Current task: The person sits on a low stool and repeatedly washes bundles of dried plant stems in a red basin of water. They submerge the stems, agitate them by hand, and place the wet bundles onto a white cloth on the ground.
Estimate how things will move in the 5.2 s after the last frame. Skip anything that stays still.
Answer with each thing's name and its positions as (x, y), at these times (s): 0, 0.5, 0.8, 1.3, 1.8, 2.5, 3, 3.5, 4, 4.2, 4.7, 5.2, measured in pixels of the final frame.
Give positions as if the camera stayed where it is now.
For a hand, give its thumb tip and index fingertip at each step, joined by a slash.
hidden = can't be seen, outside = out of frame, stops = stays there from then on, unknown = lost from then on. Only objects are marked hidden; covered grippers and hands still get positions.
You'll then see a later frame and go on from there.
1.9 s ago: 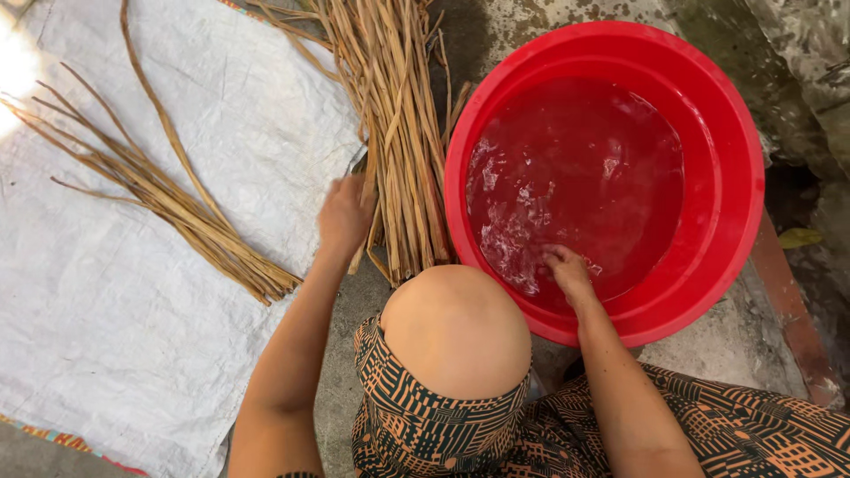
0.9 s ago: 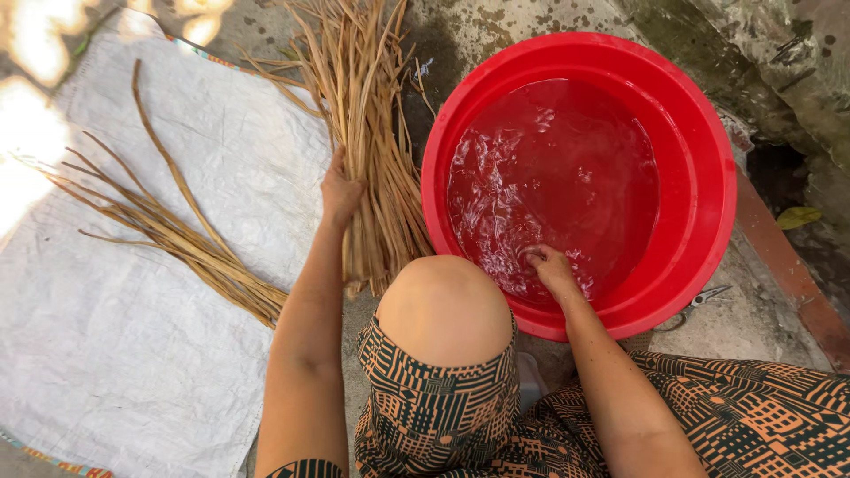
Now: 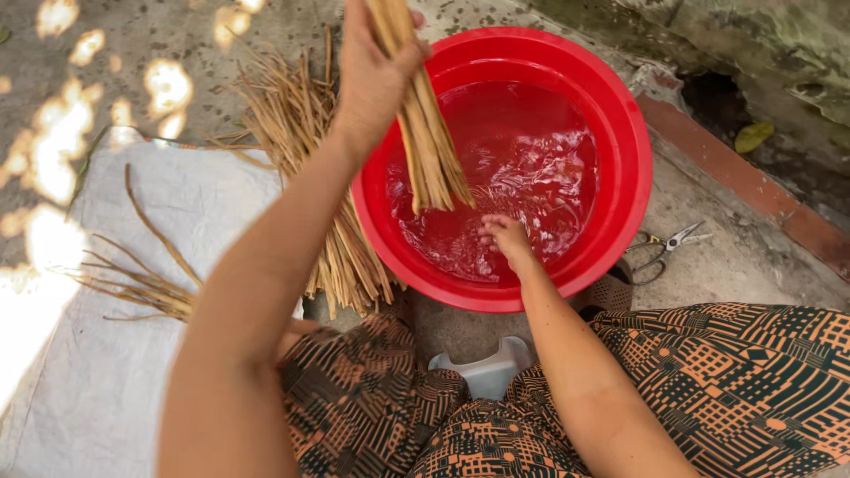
bundle of dried plant stems: (405, 73) (453, 162) (458, 164) (475, 157) (472, 148) (486, 158) (502, 172) (487, 162) (492, 175) (520, 183) (490, 210) (486, 200)
left hand: (421, 52)/outside (434, 188)/(426, 199) (458, 203)/(473, 209) (476, 208)/(484, 217) (485, 187)/(486, 192) (501, 224)/(495, 222) (479, 183)/(495, 204) (473, 161)/(493, 176) (510, 179)/(508, 186) (515, 212)/(515, 240) (468, 170)/(486, 186) (474, 165)/(499, 176)
right hand: (484, 217)/(476, 213) (572, 175)/(566, 175) (452, 191)/(461, 188) (462, 208)/(457, 217) (482, 184)/(491, 174) (534, 161)/(529, 167) (494, 183)/(492, 185) (484, 171)/(477, 172) (515, 164)/(509, 165) (517, 142)/(529, 142) (486, 187)/(480, 186) (487, 169)/(479, 160)

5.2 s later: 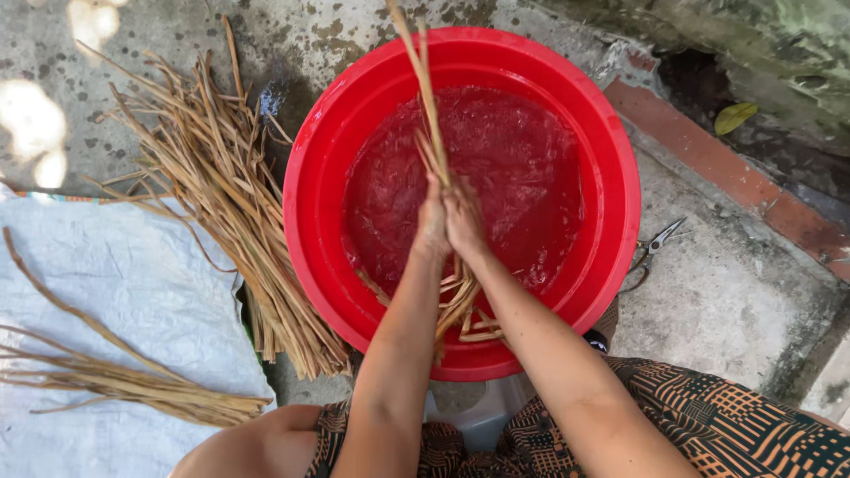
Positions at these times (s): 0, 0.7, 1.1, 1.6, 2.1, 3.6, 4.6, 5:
bundle of dried plant stems: (448, 212) (472, 244) (456, 251) (460, 259) (449, 215) (449, 185) (448, 163) (455, 160)
left hand: (429, 177)/(459, 180) (489, 225)/(479, 212) (429, 177)/(461, 182) (430, 178)/(459, 175) (421, 101)/(457, 124) (470, 229)/(456, 224) (480, 232)/(466, 212) (478, 223)/(473, 221)
right hand: (445, 179)/(434, 165) (453, 165)/(486, 146) (442, 182)/(435, 167) (437, 171)/(434, 146) (503, 132)/(471, 126) (459, 234)/(464, 225) (464, 256)/(463, 246) (460, 260)/(452, 251)

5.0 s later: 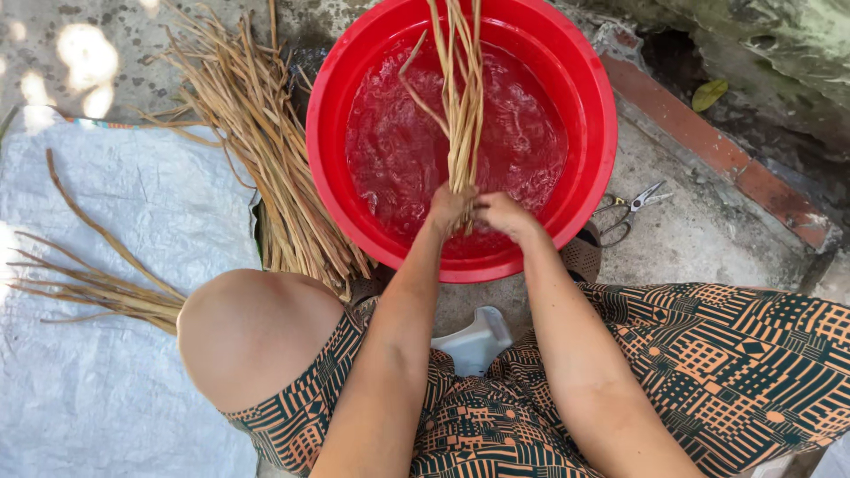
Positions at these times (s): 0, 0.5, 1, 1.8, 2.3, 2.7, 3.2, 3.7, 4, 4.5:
bundle of dried plant stems: (461, 119) (243, 207) outside (93, 328) hidden hidden hidden hidden hidden hidden
bundle of dried plant stems: hidden hidden hidden hidden (254, 182) (164, 161) outside (350, 43) (418, 105) (432, 114)
left hand: (479, 177)/(474, 177) (223, 89)/(221, 89) (32, 323)/(44, 326) (320, 207)/(263, 196) (269, 219)/(261, 212) (162, 195)/(153, 184) outside (369, 86)/(359, 51) (446, 177)/(414, 155) (458, 214)/(458, 218)
right hand: (460, 211)/(453, 205) (477, 178)/(470, 171) (486, 189)/(479, 184) (489, 218)/(484, 213) (474, 211)/(467, 207) (429, 184)/(421, 176) (370, 175)/(358, 167) (476, 90)/(444, 93) (432, 159)/(451, 163) (429, 195)/(423, 210)

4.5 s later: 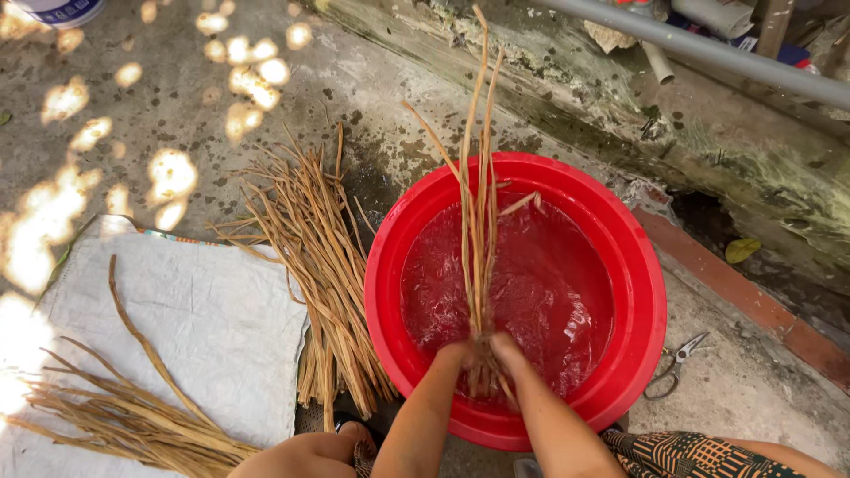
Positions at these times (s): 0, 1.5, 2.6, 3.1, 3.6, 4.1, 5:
bundle of dried plant stems: (478, 246) (465, 254) (444, 257) (466, 271) (505, 282) (481, 297) (489, 308)
left hand: (500, 343)/(498, 345) (482, 291)/(482, 290) (456, 267)/(479, 257) (476, 273)/(493, 284) (503, 334)/(500, 320) (458, 265)/(478, 278) (504, 281)/(508, 278)
right hand: (471, 321)/(463, 332) (487, 286)/(493, 279) (454, 269)/(461, 262) (471, 275)/(467, 281) (489, 264)/(496, 254) (480, 277)/(472, 298) (507, 271)/(508, 267)

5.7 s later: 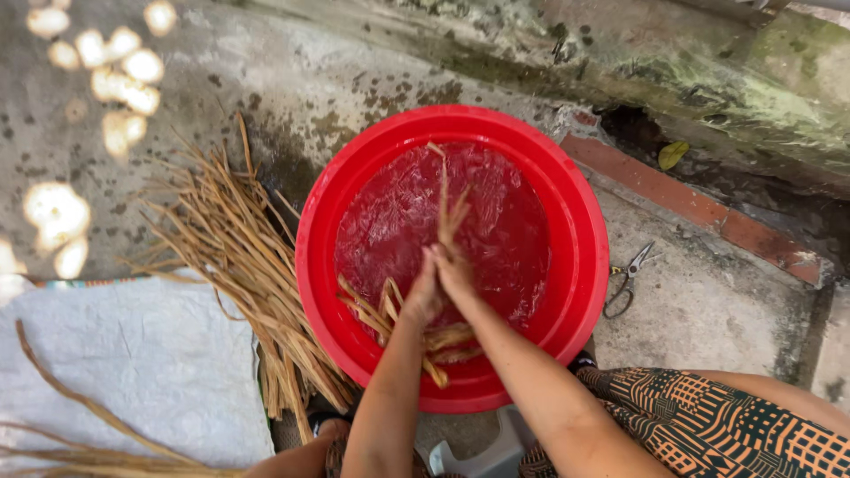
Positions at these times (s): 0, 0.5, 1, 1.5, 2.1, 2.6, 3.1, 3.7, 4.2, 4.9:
bundle of dried plant stems: (432, 299) (421, 306) (431, 315) (439, 243) (425, 230) (443, 207) (435, 204) (418, 214) (433, 203) (435, 207)
left hand: (425, 243)/(452, 256) (419, 234)/(449, 232) (466, 276)/(475, 278) (406, 162)/(429, 168) (436, 281)/(430, 295) (447, 283)/(421, 265) (445, 289)/(442, 286) (418, 258)/(426, 251) (437, 295)/(434, 299) (461, 301)/(464, 306)
right hand: (439, 241)/(433, 247) (428, 236)/(420, 234) (465, 240)/(461, 243) (507, 177)/(494, 167) (420, 277)/(421, 269) (452, 267)/(477, 256) (454, 289)/(480, 260) (431, 317)/(434, 312) (448, 292)/(447, 290) (439, 313)/(442, 310)

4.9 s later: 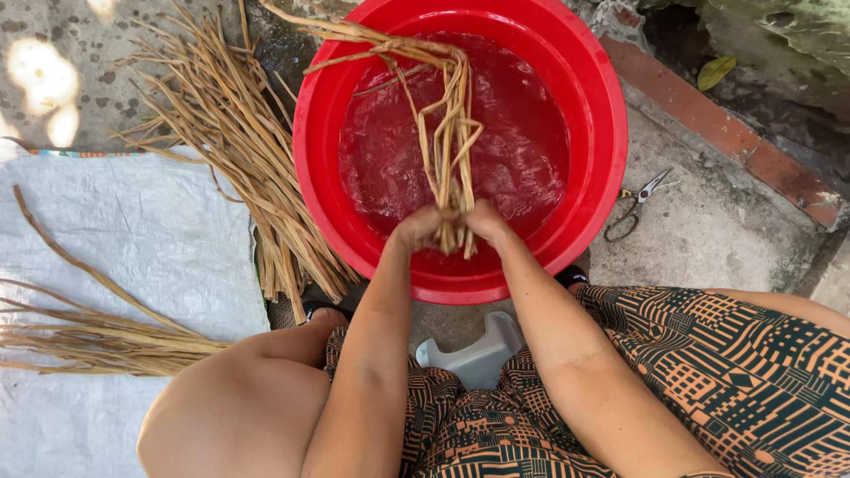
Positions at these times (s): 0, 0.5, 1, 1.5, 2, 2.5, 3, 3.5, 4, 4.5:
bundle of dried plant stems: (452, 106) (456, 105) (445, 115) (445, 128) (473, 75) (457, 103) (453, 97) (236, 252) (70, 370) (95, 359)
left hand: (467, 211)/(470, 218) (494, 239)/(483, 216) (467, 176)/(466, 203) (370, 54)/(380, 61) (421, 164)/(403, 156) (455, 165)/(452, 182) (453, 165)/(438, 164) outside (161, 365)/(160, 380) (197, 308)/(160, 316)
right hand: (444, 222)/(447, 220) (448, 194)/(457, 201) (428, 215)/(423, 213) (482, 192)/(477, 174) (469, 160)/(473, 147) (439, 183)/(435, 195) (479, 106)/(442, 121) (461, 144)/(452, 145) (458, 167)/(449, 167) (452, 194)/(445, 193)

